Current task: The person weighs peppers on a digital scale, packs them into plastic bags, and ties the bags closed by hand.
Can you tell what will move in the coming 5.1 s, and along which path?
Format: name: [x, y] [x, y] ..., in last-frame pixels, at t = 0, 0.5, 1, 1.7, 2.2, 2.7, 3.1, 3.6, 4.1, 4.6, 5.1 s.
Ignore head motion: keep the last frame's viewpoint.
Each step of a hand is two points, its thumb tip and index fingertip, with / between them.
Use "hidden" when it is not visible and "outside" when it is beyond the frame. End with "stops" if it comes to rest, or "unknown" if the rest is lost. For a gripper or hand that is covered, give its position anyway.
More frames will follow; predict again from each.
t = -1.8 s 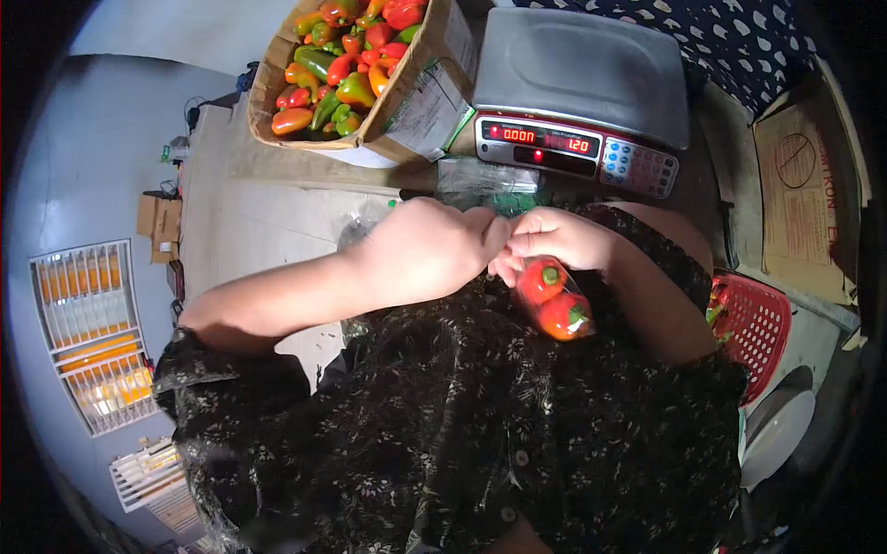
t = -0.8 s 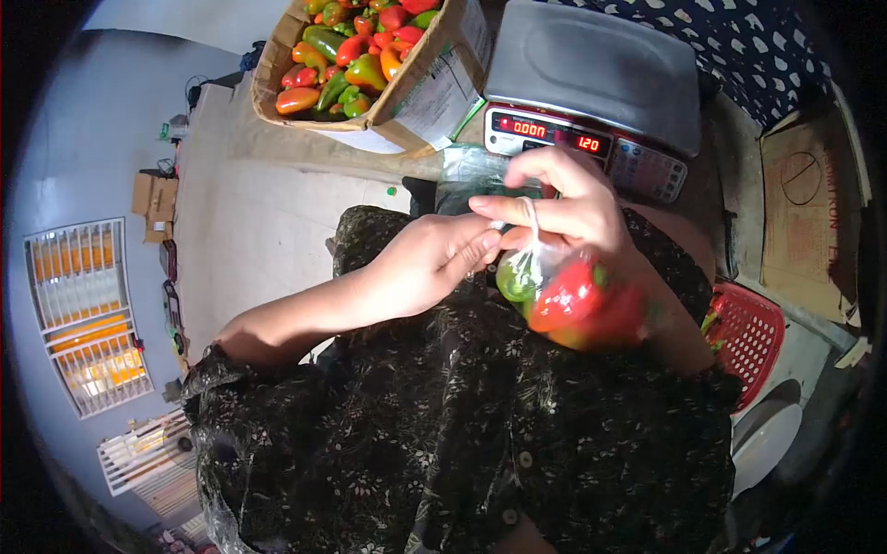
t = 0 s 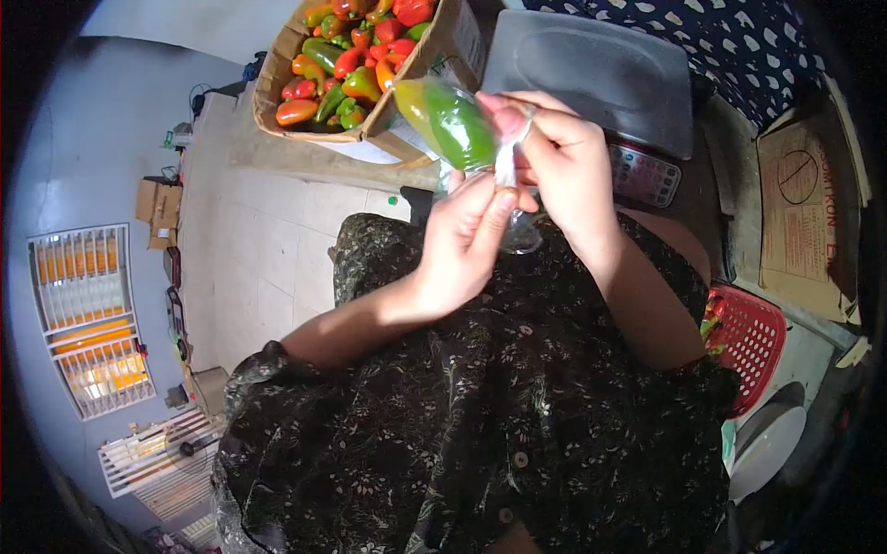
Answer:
clear bag of peppers: [455, 127] [494, 265] [521, 202] [528, 211] [506, 221] [494, 222] [500, 214] [491, 221] [476, 234] [481, 232] [495, 214]
left hand: [512, 196]/[524, 207] [463, 208]/[466, 196] [491, 168]/[494, 194] [483, 178]/[472, 176] [494, 137]/[499, 163] [495, 189]/[486, 180] [498, 199]/[490, 191] [488, 204]/[485, 196] [484, 205]/[480, 197] [482, 206]/[491, 209] [489, 222]/[495, 207]
right hand: [502, 115]/[488, 99] [566, 160]/[502, 179] [515, 140]/[515, 139] [513, 175]/[506, 162] [507, 171]/[512, 168] [507, 186]/[506, 185] [504, 183]/[505, 187] [501, 197]/[502, 199] [483, 210]/[479, 212] [490, 219]/[491, 212] [490, 212]/[498, 217]

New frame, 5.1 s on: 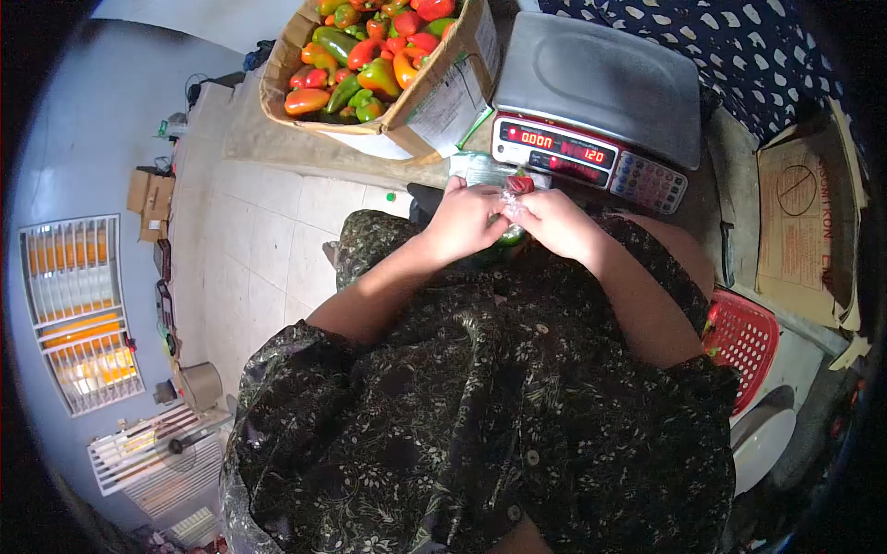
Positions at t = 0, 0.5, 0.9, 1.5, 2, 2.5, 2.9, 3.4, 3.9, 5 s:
clear bag of peppers: [513, 215] [504, 224] [515, 226] [515, 235] [520, 205] [525, 205] [517, 201] [510, 222] [536, 211] [527, 209]
left hand: [506, 223]/[512, 208] [503, 212]/[513, 204] [515, 215]/[525, 209] [521, 226]/[532, 232] [506, 233]/[510, 236] [506, 233]/[509, 233] [518, 228]/[522, 219] [515, 237]/[518, 228] [505, 231]/[511, 232] [499, 234]/[499, 236]
right hand: [509, 213]/[515, 218] [502, 206]/[505, 219] [527, 178]/[525, 208] [542, 186]/[539, 222] [539, 209]/[533, 242] [541, 219]/[543, 257] [509, 243]/[511, 269] [521, 245]/[516, 260] [528, 249]/[522, 270] [514, 265]/[515, 286]

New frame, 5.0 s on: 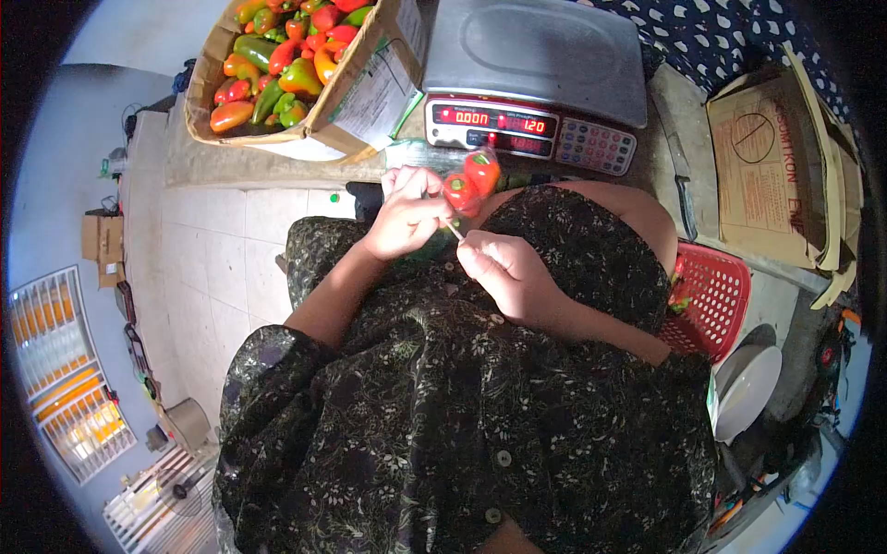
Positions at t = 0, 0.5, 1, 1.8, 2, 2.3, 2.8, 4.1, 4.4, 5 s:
clear bag of peppers: [467, 191] [454, 203] [376, 45] [392, 65] [393, 67] [385, 73] [392, 76] [385, 86] [411, 124] [447, 162]
black-handled knife: [681, 173] [678, 158] [677, 150] [403, 54] [400, 57] [404, 55] [389, 41] [686, 74] [715, 166] [678, 165]
clear plastic scrap: hidden hidden hidden hidden hidden hidden hidden [427, 171] [434, 164] [413, 155]
left hand: [442, 221]/[443, 223] [455, 201]/[453, 201] [362, 18]/[366, 19] [387, 10]/[387, 19] [391, 9]/[387, 19] [385, 11]/[386, 21] [381, 11]/[382, 13] [418, 128]/[419, 123] [408, 157]/[413, 144] [424, 168]/[430, 168]
right hand: [459, 253]/[465, 274] [631, 132]/[634, 115] [674, 180]/[688, 166] [399, 64]/[416, 42] [394, 67]/[411, 22] [403, 63]/[412, 9] [390, 41]/[378, 2] [680, 114]/[692, 95] [708, 183]/[707, 179] [670, 190]/[681, 179]

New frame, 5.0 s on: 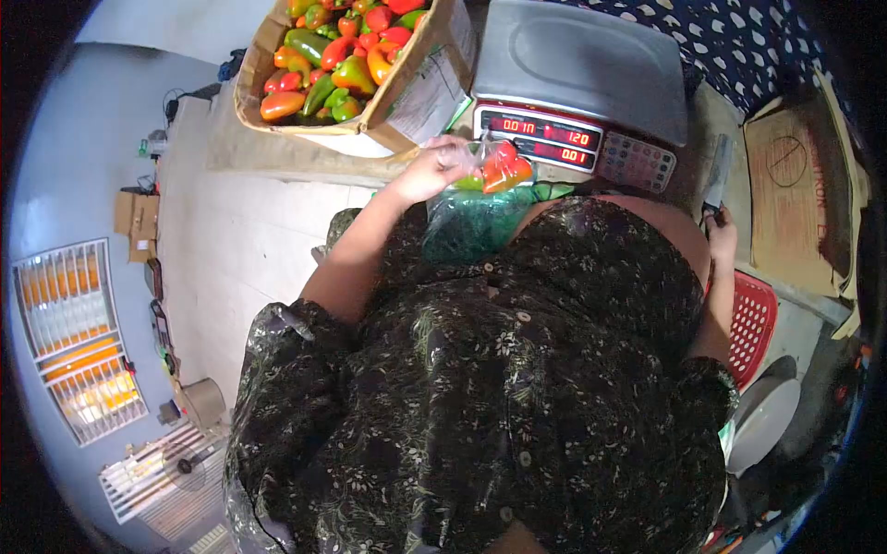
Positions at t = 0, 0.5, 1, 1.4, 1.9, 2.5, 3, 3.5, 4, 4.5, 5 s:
clear bag of peppers: [493, 169] [580, 182] [737, 310] [676, 312] [747, 341] hidden hidden hidden hidden hidden hidden
clear plastic scrap: [460, 159] [480, 185] [659, 277] [676, 212] [676, 229] hidden hidden hidden hidden hidden hidden
empty clear plastic bag: hidden hidden hidden hidden hidden hidden hidden hidden [469, 174] [484, 178] [486, 188]
left hand: [470, 173]/[476, 173] [549, 185]/[551, 185] [676, 276]/[662, 273] [664, 239]/[661, 240] [641, 262]/[609, 267] [552, 263]/[568, 244] [472, 261]/[478, 243] [476, 225]/[462, 220] [446, 201]/[458, 183] [489, 225]/[494, 211] [489, 209]/[496, 199]
right hand: [707, 212]/[718, 202] [671, 188]/[668, 168] [755, 296]/[747, 271] [693, 321]/[689, 316] [688, 288]/[691, 259] unknown

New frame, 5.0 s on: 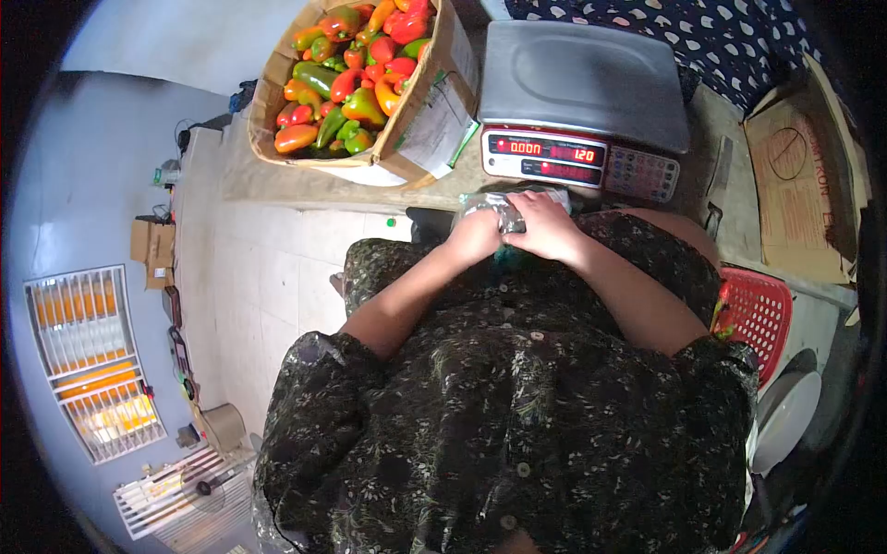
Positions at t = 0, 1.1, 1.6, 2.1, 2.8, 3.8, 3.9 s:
empty clear plastic bag: [499, 211] [462, 233] [533, 225] [497, 33] [560, 82] [537, 131] [522, 140]
left hand: [504, 231]/[510, 221] [338, 150]/[339, 126] [488, 156]/[482, 125] outside [433, 64]/[404, 23] [623, 181]/[613, 188] [625, 181]/[619, 184]
right hand: [507, 237]/[513, 203] [494, 196]/[513, 165] [525, 195]/[494, 154] [582, 101]/[568, 108] [638, 74]/[626, 77] [574, 117]/[567, 150] [590, 125]/[573, 153]

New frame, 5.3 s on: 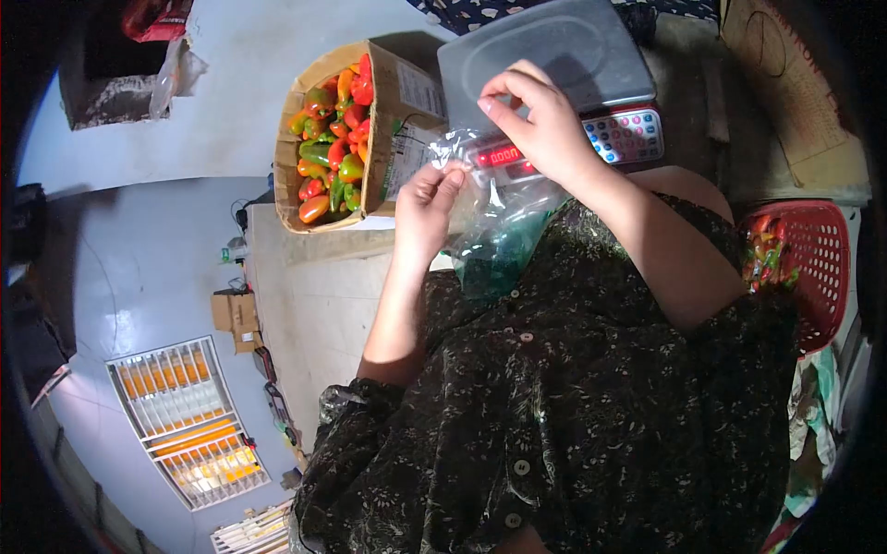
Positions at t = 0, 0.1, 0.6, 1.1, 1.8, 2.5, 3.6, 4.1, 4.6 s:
empty clear plastic bag: [488, 187] [497, 194] [440, 154] [477, 192] [495, 196] [487, 184] [457, 176] [453, 184] [444, 172]
left hand: [465, 173]/[465, 185] [462, 168]/[459, 173] [439, 168]/[442, 179] [441, 172]/[444, 181] [452, 183]/[456, 186] [460, 175]/[464, 195] [403, 174]/[405, 174] [393, 154]/[408, 156] [415, 160]/[424, 162]
right hand: [487, 103]/[490, 96] [488, 103]/[490, 92] [451, 199]/[457, 188] [459, 151]/[451, 130] [470, 139]/[475, 140] [472, 128]/[475, 105] [483, 134]/[495, 145] [454, 173]/[458, 167] [444, 209]/[449, 199]

